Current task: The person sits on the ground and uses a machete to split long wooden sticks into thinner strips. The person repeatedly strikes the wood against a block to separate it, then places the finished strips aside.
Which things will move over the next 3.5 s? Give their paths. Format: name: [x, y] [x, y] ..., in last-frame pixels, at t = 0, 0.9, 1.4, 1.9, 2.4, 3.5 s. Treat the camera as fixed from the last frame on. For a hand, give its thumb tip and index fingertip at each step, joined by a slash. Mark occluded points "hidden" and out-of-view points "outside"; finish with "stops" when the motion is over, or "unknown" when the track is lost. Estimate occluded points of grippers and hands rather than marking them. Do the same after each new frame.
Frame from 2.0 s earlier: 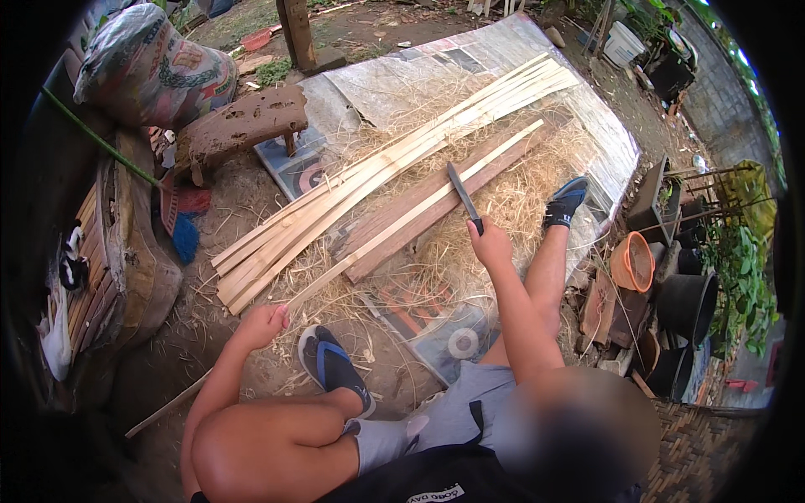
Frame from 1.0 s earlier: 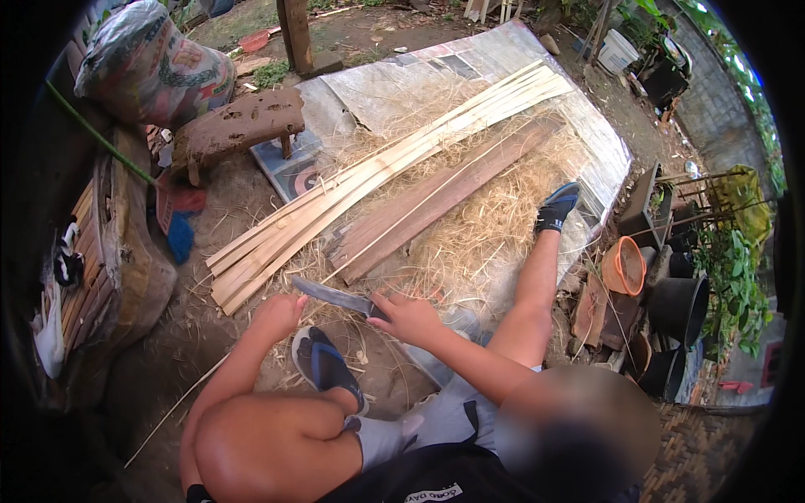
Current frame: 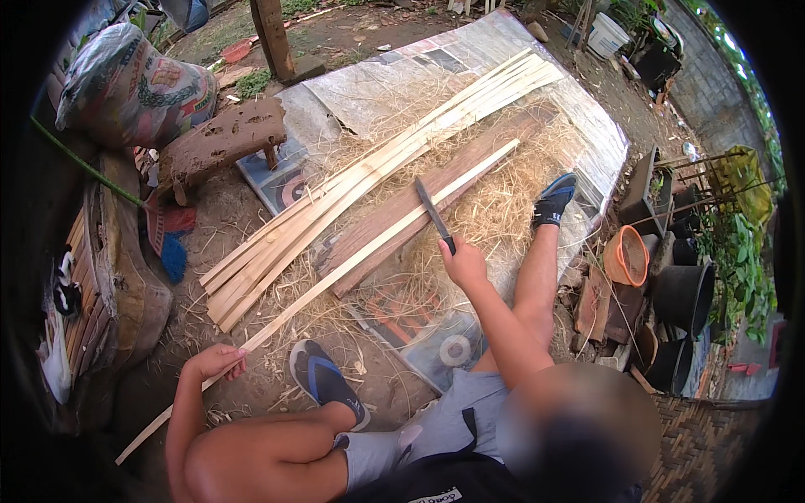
machete with black handle: [435, 215] [378, 251] [433, 221] [383, 248] [395, 242] [364, 280]
long pale wooden strip: [309, 296] [306, 299] [302, 300] [303, 308] [291, 318] [311, 291]
left hand: [247, 349]/[248, 365] [297, 307]/[293, 325] [261, 331]/[257, 351] [307, 313]/[297, 322] [271, 342]/[268, 353] [292, 311]/[281, 314]
right hand: [433, 249]/[446, 243] [398, 282]/[411, 274] [439, 253]/[452, 252] [398, 283]/[410, 270] [435, 247]/[448, 236] [393, 306]/[403, 285]

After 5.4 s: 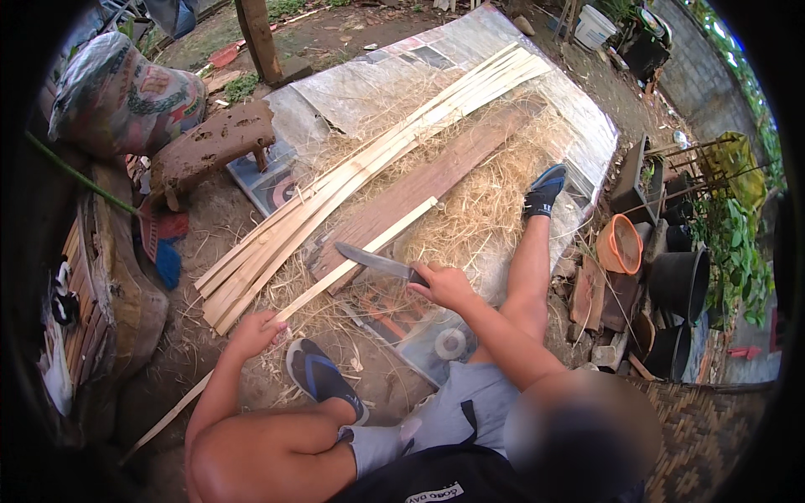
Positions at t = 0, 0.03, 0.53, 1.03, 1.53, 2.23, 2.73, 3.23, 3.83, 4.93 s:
machete with black handle: [381, 264] [397, 246] [409, 203] [412, 227] [425, 226] [443, 228] [443, 225] [444, 225] [450, 226] [449, 220]
long pale wooden strip: [277, 319] [272, 320] [279, 311] [273, 321] [266, 323] [262, 326] [253, 331] [193, 363] [178, 395] [178, 395]
left hand: [281, 327]/[277, 332] [277, 330]/[274, 335] [297, 305]/[291, 312] [288, 308]/[283, 330] [277, 315]/[272, 337] [279, 314]/[277, 333] [271, 318]/[259, 328] [194, 357]/[189, 372] [206, 321]/[202, 328] [319, 264]/[317, 274]
right hand: [418, 272]/[428, 258] [426, 264]/[437, 253] [417, 243]/[427, 229] [413, 261]/[425, 258] [423, 266]/[434, 257] [449, 254]/[459, 253] [447, 254]/[457, 251] [446, 254]/[455, 248] [450, 253]/[458, 248] [439, 254]/[450, 250]

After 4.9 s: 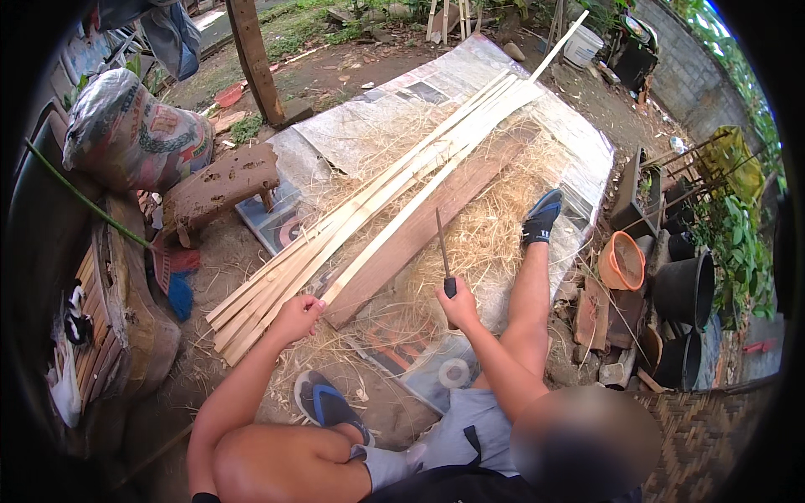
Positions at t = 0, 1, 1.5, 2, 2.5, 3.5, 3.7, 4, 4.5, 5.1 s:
machete with black handle: [445, 255] [348, 311] [383, 288] [373, 310] [387, 279] [355, 304] [363, 302] [360, 308] [332, 333] [353, 314]
long pale wooden strip: [460, 157] [419, 211] [427, 226] [428, 225] [427, 228] [423, 225] [424, 225] [428, 224] [417, 229] [430, 228]
left hand: [322, 302]/[320, 312] [410, 234]/[395, 229] [428, 236]/[416, 239] [428, 235]/[416, 238] [425, 234]/[422, 241] [423, 230]/[415, 237] [424, 230]/[416, 233] [425, 227]/[416, 230] [430, 236]/[419, 233] [428, 239]/[416, 241]
right hand: [437, 288]/[448, 284] [367, 357]/[365, 337] [387, 343]/[389, 323] [370, 383]/[368, 377] [393, 338]/[394, 327] [366, 354]/[368, 351] [378, 340]/[379, 336] [369, 358]/[367, 348] [353, 363]/[351, 351] [346, 359]/[350, 358]

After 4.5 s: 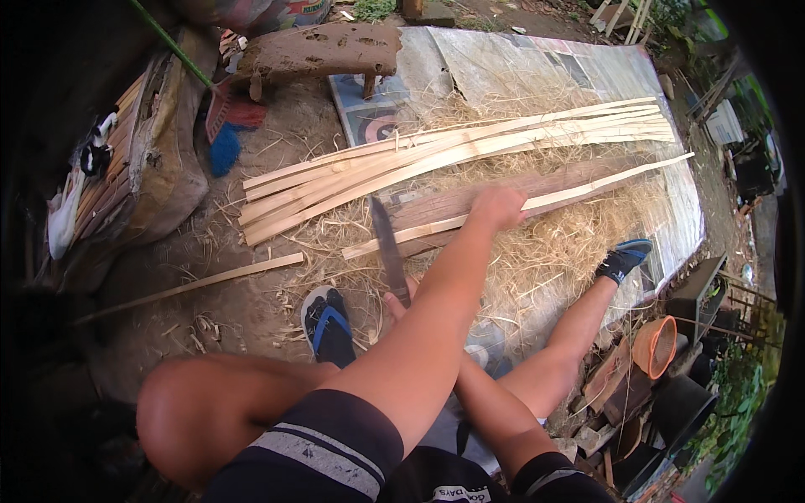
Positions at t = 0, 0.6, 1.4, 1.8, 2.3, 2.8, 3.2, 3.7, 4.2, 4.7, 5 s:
machete with black handle: [391, 255] [426, 249] [380, 264] [407, 249] [458, 235] [457, 231] [469, 227] [442, 239] [399, 252] [346, 274] [508, 250]
long pale wooden strip: [533, 202] [546, 209] [543, 205] [552, 204] [554, 204] [549, 202] [553, 205] [545, 202] [552, 204] [548, 202] [557, 212]
left hand: [542, 218]/[532, 207] [538, 219]/[524, 213] [538, 215]/[524, 211] [539, 207]/[524, 211] [542, 207]/[524, 210] [543, 207]/[525, 210] [545, 207]/[526, 212] [542, 213]/[529, 204] [541, 215]/[528, 204] [537, 215]/[523, 203] [465, 189]/[451, 169]
right hand: [396, 299]/[399, 283] [393, 293]/[395, 292] [376, 303]/[383, 308] [400, 324]/[406, 306] [438, 292]/[445, 276] [434, 281]/[434, 275] [418, 280]/[416, 280] [416, 301]/[420, 282] [382, 297]/[389, 307] [367, 329]/[375, 316] [511, 291]/[528, 283]

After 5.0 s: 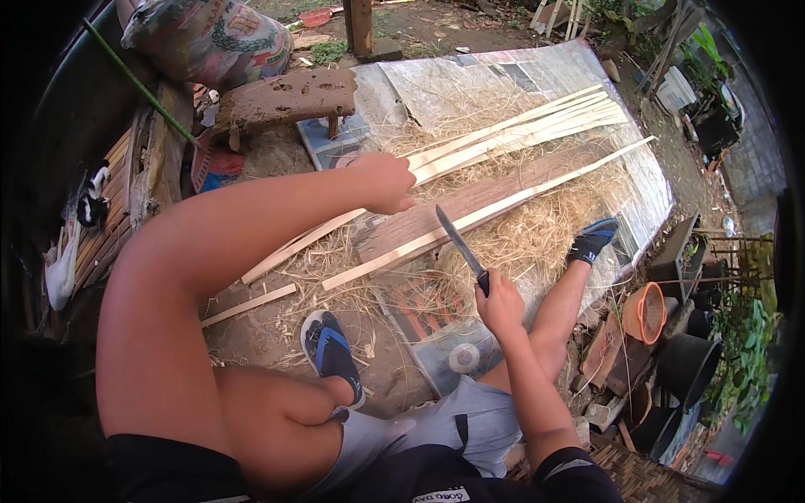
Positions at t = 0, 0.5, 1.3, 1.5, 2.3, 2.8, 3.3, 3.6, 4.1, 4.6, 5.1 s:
machete with black handle: [464, 251] [403, 259] [395, 261] [425, 252] [357, 293] [390, 278] [404, 265] [368, 281] [419, 250] [425, 247] [507, 227]
long pale wooden strip: [499, 206] [497, 204] [470, 209] [467, 212] [468, 211] [461, 215] [453, 224] [454, 214] [448, 218] [434, 225] [438, 227]
left hand: [410, 207]/[395, 193] [351, 283]/[343, 287] [329, 285]/[317, 283] [325, 286]/[314, 287] [327, 281]/[322, 301] [322, 285]/[314, 303] [324, 293]/[309, 297] [326, 289]/[317, 303] [310, 294]/[301, 318] [291, 295]/[290, 308] [312, 289]/[301, 291]
right hand: [476, 287]/[490, 276] [416, 294]/[434, 288] [415, 297]/[430, 288] [440, 282]/[455, 272] [417, 289]/[431, 281] [425, 294]/[437, 281] [431, 290]/[445, 279] [396, 306]/[411, 291] [434, 285]/[446, 278] [450, 271]/[462, 266] [484, 258]/[495, 259]

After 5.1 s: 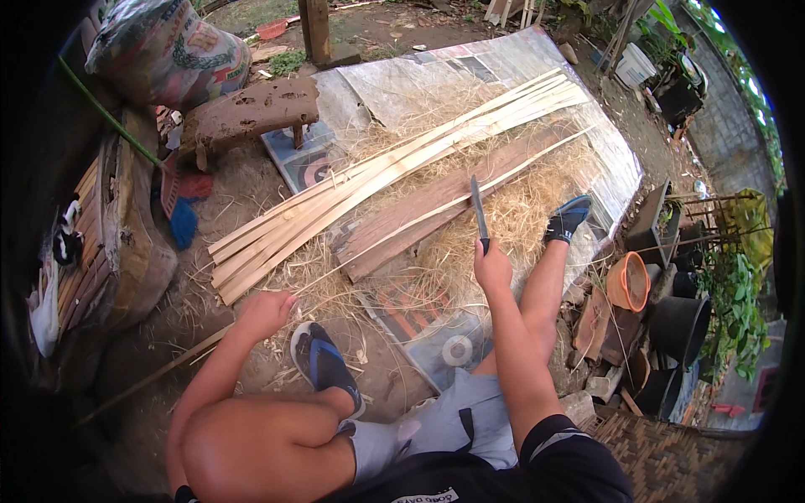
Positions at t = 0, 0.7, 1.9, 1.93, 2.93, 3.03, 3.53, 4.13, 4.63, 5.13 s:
machete with black handle: [481, 216] [415, 234] [436, 220] [411, 233] [460, 217] [394, 250] [407, 236] [361, 287] [455, 220] [366, 267]
long pale wooden strip: [413, 224] [409, 216] [400, 226] [394, 227] [388, 238] [378, 242] [376, 235] [371, 248] [373, 247] [362, 251]
left hand: [296, 301]/[285, 306] [293, 296]/[286, 319] [296, 302]/[287, 313] [296, 301]/[288, 313] [292, 306]/[284, 315] [301, 303]/[289, 308] [292, 304]/[287, 319] [283, 314]/[283, 330] [277, 312]/[275, 323] [299, 295]/[293, 304]
right hand: [461, 249]/[472, 249] [413, 275]/[426, 267] [432, 255]/[445, 254] [421, 259]/[434, 258] [458, 246]/[469, 246] [406, 280]/[418, 274] [420, 265]/[433, 260] [396, 296]/[405, 276] [458, 250]/[469, 246] [386, 293]/[396, 279]

